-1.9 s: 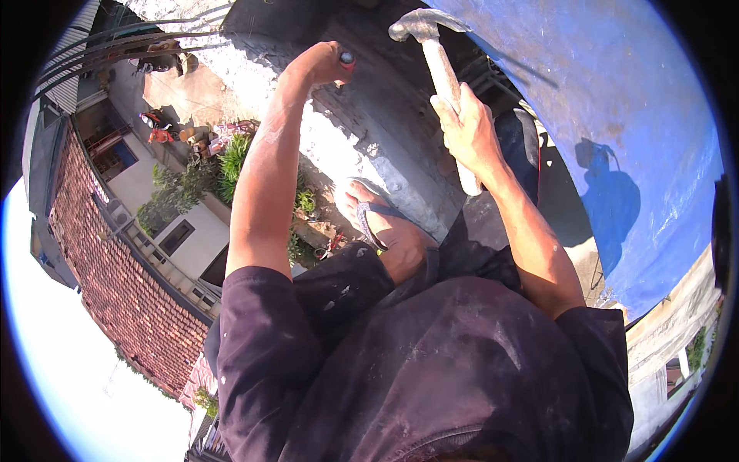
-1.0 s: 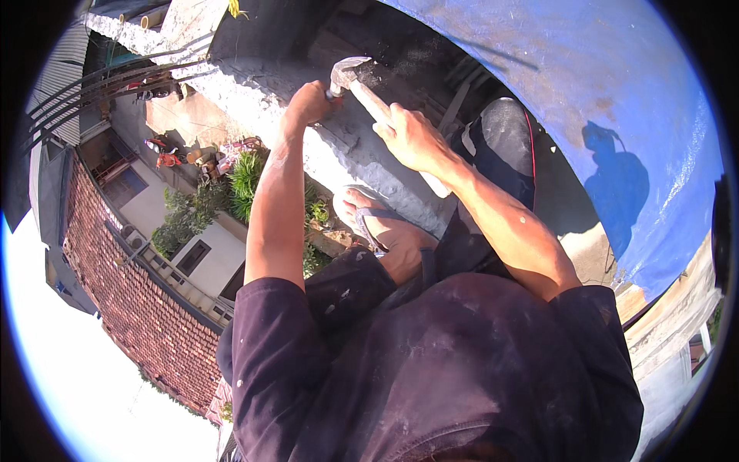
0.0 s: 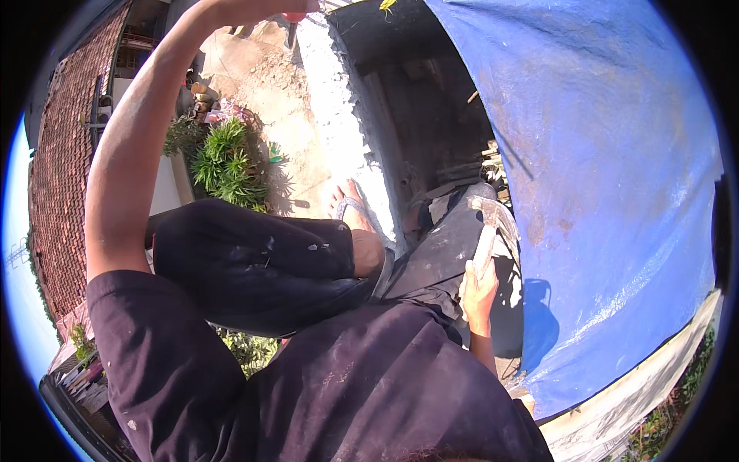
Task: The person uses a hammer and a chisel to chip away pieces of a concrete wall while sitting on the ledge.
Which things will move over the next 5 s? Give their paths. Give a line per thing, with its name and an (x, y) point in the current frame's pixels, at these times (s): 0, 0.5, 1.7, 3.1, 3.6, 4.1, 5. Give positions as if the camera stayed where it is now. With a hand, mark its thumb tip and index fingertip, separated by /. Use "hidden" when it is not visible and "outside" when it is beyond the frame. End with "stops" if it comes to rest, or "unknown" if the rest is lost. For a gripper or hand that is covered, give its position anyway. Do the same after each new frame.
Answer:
claw hammer with wooden handle: (485, 244) (482, 294) (426, 348) (495, 403) (492, 396) (490, 398) (497, 398)
chisel with red handle: (294, 18) (278, 76) (286, 59) (222, 20) outside (266, 54) (127, 162)
left hand: (304, 9)/(305, 6) (294, 81)/(282, 79) (287, 59)/(278, 60) (242, 13)/(230, 14) outside (284, 46)/(266, 51) (139, 169)/(143, 117)
right hand: (468, 258)/(472, 263) (468, 306)/(482, 306) (416, 347)/(415, 355) (486, 400)/(487, 409) (481, 389)/(490, 407) (475, 390)/(483, 404) (486, 385)/(492, 400)

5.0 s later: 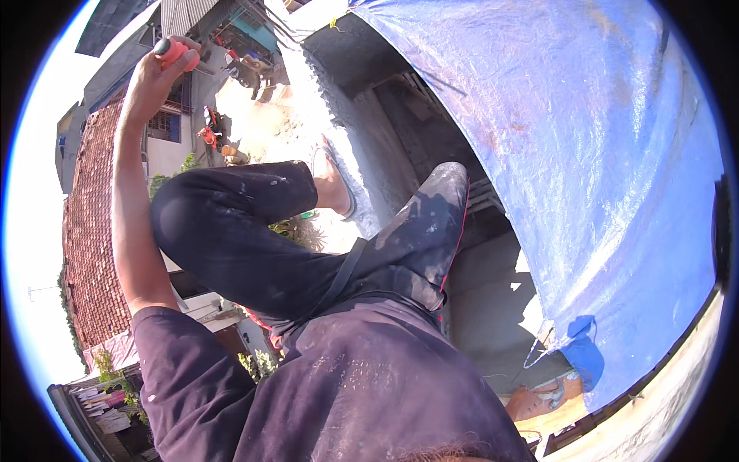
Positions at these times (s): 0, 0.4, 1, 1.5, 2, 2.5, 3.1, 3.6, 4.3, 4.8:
claw hammer with wooden handle: (540, 398) (544, 394) (560, 398) (578, 402) (470, 184) (405, 137) (393, 152) (386, 145) (344, 115) (329, 111)
chisel with red handle: (184, 58) (193, 121) (289, 87) (308, 108) (320, 126) (331, 127) (333, 127) (337, 121) (332, 126) (328, 133)
left hand: (189, 53)/(192, 49) (203, 123)/(200, 120) (293, 91)/(291, 93) (308, 106)/(310, 103) (328, 125)/(328, 117) (334, 129)/(334, 120) (338, 129)/(338, 124) (341, 127)/(337, 124) (337, 133)/(337, 127) (335, 137)/(336, 129)
right hand: (525, 385)/(534, 403) (525, 381)/(538, 394) (530, 396)/(537, 404) (585, 384)/(585, 385) (457, 208)/(462, 208) (389, 168)/(403, 175) (382, 179)/(398, 183) (379, 171)/(393, 171) (343, 141)/(360, 132) (325, 138)/(345, 125)

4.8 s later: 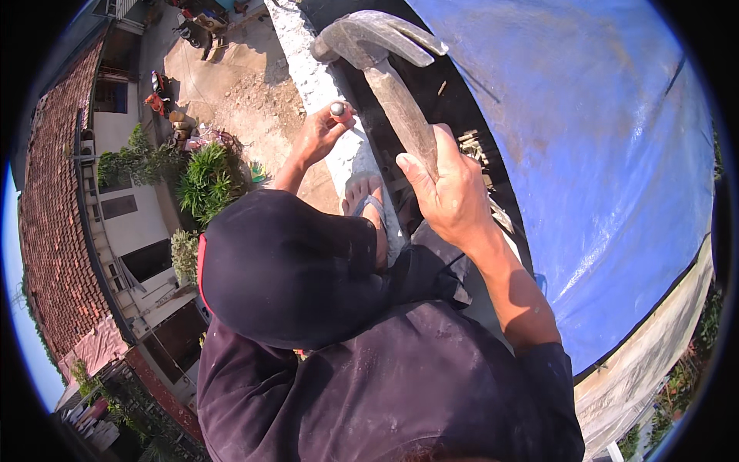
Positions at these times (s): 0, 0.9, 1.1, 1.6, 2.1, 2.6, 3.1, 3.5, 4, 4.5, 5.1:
claw hammer with wooden handle: (406, 119) (455, 130) (459, 117) (408, 114) (412, 122) (425, 120) (466, 103) (485, 77) (438, 104) (466, 111) (411, 111)
chisel with red handle: (342, 115) (364, 98) (357, 94) (364, 101) (364, 104) (358, 99) (344, 77) (358, 89) (344, 89) (383, 90) (349, 97)
left hand: (352, 122)/(352, 112) (369, 101)/(363, 96) (368, 105)/(362, 99) (373, 107)/(367, 99) (372, 110)/(368, 103) (369, 107)/(365, 101) (355, 80)/(351, 79) (370, 96)/(362, 91) (355, 92)/(354, 86) (388, 99)/(383, 93) (358, 104)/(356, 100)
right hand: (404, 157)/(421, 140) (445, 171)/(460, 173) (447, 160)/(461, 161) (410, 139)/(429, 134) (412, 149)/(429, 146) (423, 145)/(437, 148) (449, 133)/(456, 141) (448, 112)/(456, 112) (425, 133)/(440, 140) (449, 134)/(456, 145) (407, 136)/(422, 138)

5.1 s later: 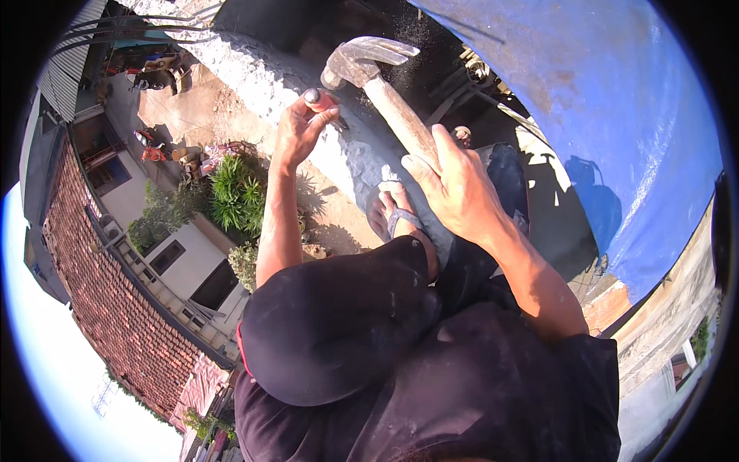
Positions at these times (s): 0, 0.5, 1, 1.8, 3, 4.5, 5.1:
claw hammer with wooden handle: (402, 119) (426, 104) (449, 101) (450, 92) (436, 116) (407, 97) (469, 47)
chisel with red handle: (324, 106) (337, 105) (339, 95) (363, 88) (347, 108) (344, 95) (350, 81)
left hand: (338, 110)/(334, 105) (353, 112)/(345, 105) (351, 100)/(347, 98) (373, 97)/(365, 93) (356, 110)/(353, 104) (355, 101)/(351, 95) (360, 88)/(356, 83)
right hand: (409, 157)/(428, 146) (431, 153)/(450, 140) (444, 138)/(465, 137) (450, 120)/(463, 114) (432, 153)/(454, 151) (410, 118)/(430, 118) (451, 44)/(453, 57)

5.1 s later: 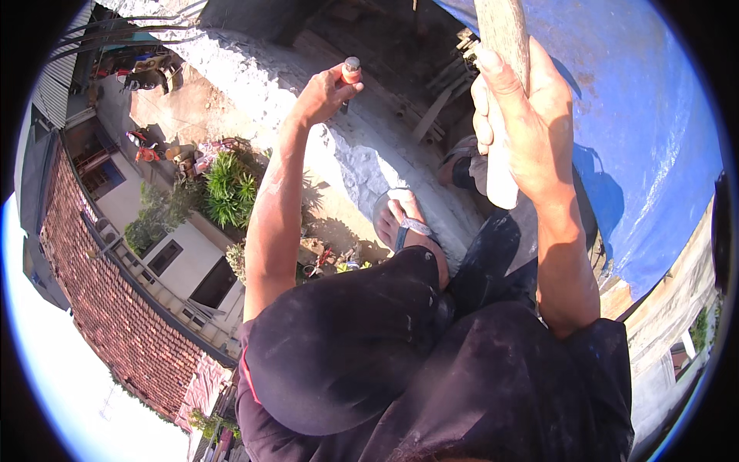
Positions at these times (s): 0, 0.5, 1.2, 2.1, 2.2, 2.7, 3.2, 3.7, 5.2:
claw hammer with wooden handle: (503, 52) (422, 82) (447, 68) (406, 113) (407, 111) (424, 109) (473, 98) (467, 88) (425, 114)
chisel with red handle: (350, 77) (357, 79) (355, 85) (346, 95) (338, 100) (344, 97) (331, 68) (310, 59) (248, 135)
left hand: (360, 85)/(355, 80) (366, 89)/(361, 84) (362, 94)/(357, 84) (352, 99)/(352, 90) (347, 103)/(348, 93) (354, 103)/(350, 91) (339, 66)/(336, 62) (335, 53)/(326, 54) (236, 118)/(240, 115)
right hand: (486, 49)/(481, 61) (423, 104)/(446, 112) (420, 106)/(437, 108) (416, 137)/(432, 133) (415, 140)/(433, 138) (410, 145)/(428, 135) (459, 127)/(472, 136) (456, 119)/(463, 134) (420, 124)/(428, 128)

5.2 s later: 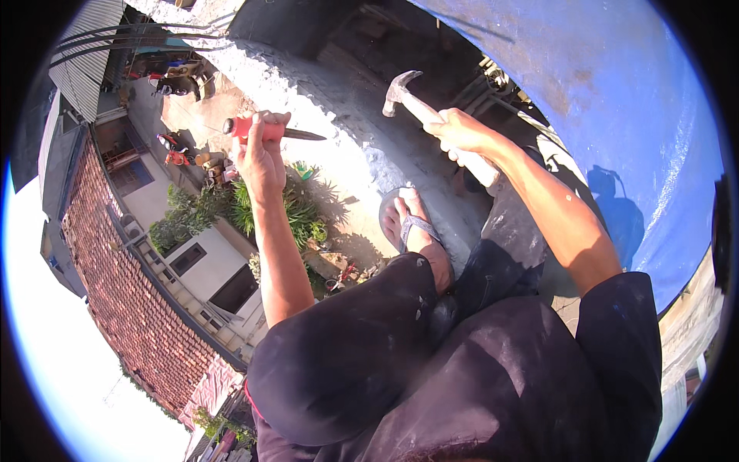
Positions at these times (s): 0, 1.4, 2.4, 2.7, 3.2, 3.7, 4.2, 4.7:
claw hammer with wooden handle: (432, 119) (493, 189) (441, 189) (437, 206) (449, 195) (500, 167) (632, 152) (568, 129)
chisel with red handle: (268, 131) (357, 163) (359, 154) (361, 153) (363, 148) (381, 120) (371, 115) (389, 116)
left hand: (258, 115)/(262, 113) (380, 153)/(373, 162) (388, 152)/(386, 155) (387, 148)/(382, 150) (387, 144)/(382, 149) (407, 116)/(394, 128) (405, 113)/(388, 124) (417, 117)/(397, 129)
right hand: (426, 128)/(435, 132) (483, 225)/(495, 196) (456, 217)/(467, 189) (453, 226)/(463, 199) (457, 225)/(472, 197) (491, 200)/(503, 188) (586, 194)/(559, 131) (527, 178)/(518, 137)

